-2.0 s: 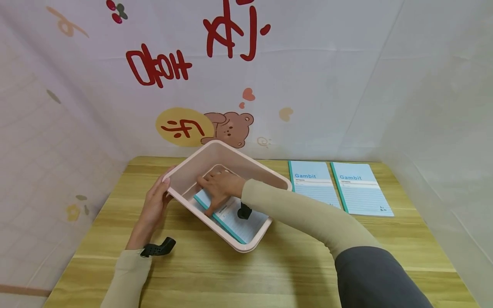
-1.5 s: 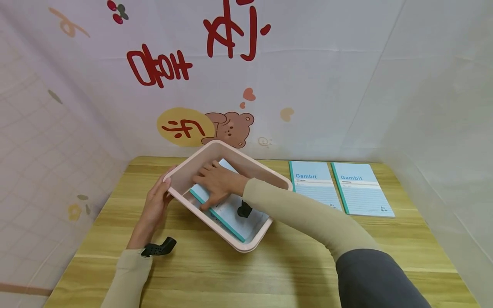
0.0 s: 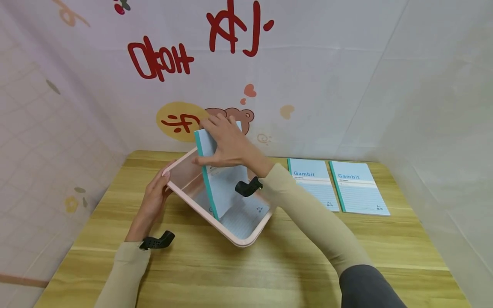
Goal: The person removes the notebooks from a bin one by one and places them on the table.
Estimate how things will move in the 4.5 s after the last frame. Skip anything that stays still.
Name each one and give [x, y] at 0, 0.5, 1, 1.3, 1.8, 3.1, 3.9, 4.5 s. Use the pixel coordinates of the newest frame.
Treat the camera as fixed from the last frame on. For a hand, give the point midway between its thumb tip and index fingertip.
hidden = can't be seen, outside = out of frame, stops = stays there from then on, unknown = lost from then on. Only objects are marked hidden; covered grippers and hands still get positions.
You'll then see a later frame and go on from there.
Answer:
light blue Gambit notebook: [226, 168] [240, 153] [278, 139] [307, 142] [329, 171] [328, 238] [329, 251] [328, 255]
right hand: [196, 145] [212, 123] [259, 102] [295, 105] [316, 140] [302, 212] [300, 222] [304, 204]

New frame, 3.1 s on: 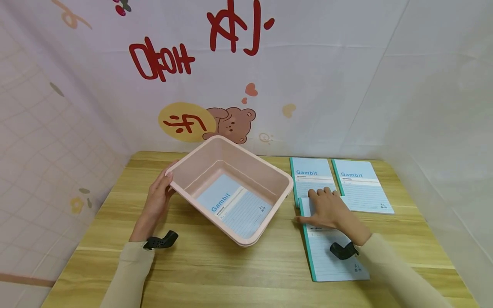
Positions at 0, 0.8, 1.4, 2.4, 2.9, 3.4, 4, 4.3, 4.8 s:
light blue Gambit notebook: [330, 237] [333, 250] [332, 257] stops
right hand: [305, 211] [303, 222] [307, 203] [298, 163] [275, 157] [253, 153] [227, 160] [215, 166] [201, 178]

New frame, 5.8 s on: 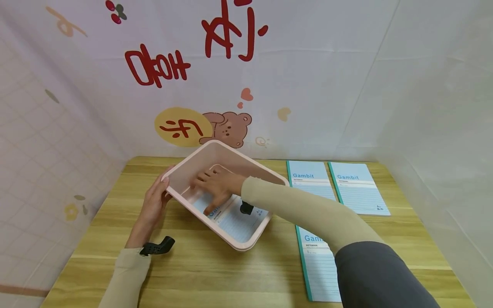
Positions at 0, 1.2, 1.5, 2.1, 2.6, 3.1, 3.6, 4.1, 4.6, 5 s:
light blue Gambit notebook: [230, 211] [229, 213] [230, 210] [229, 206] [226, 195] [223, 190] [223, 184] [229, 172] [245, 157] [273, 147]
right hand: [196, 202] [201, 205] [202, 203] [198, 199] [194, 185] [193, 177] [195, 166] [203, 148] [221, 129] [253, 118]

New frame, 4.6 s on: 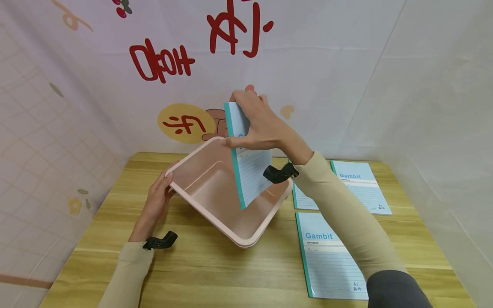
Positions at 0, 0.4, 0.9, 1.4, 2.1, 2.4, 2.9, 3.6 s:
light blue Gambit notebook: [250, 153] [278, 144] [316, 143] [343, 160] [376, 205] [386, 233] [386, 249] [388, 255]
right hand: [225, 125] [258, 115] [298, 116] [325, 135] [351, 181] [355, 204] [352, 221] [353, 226]

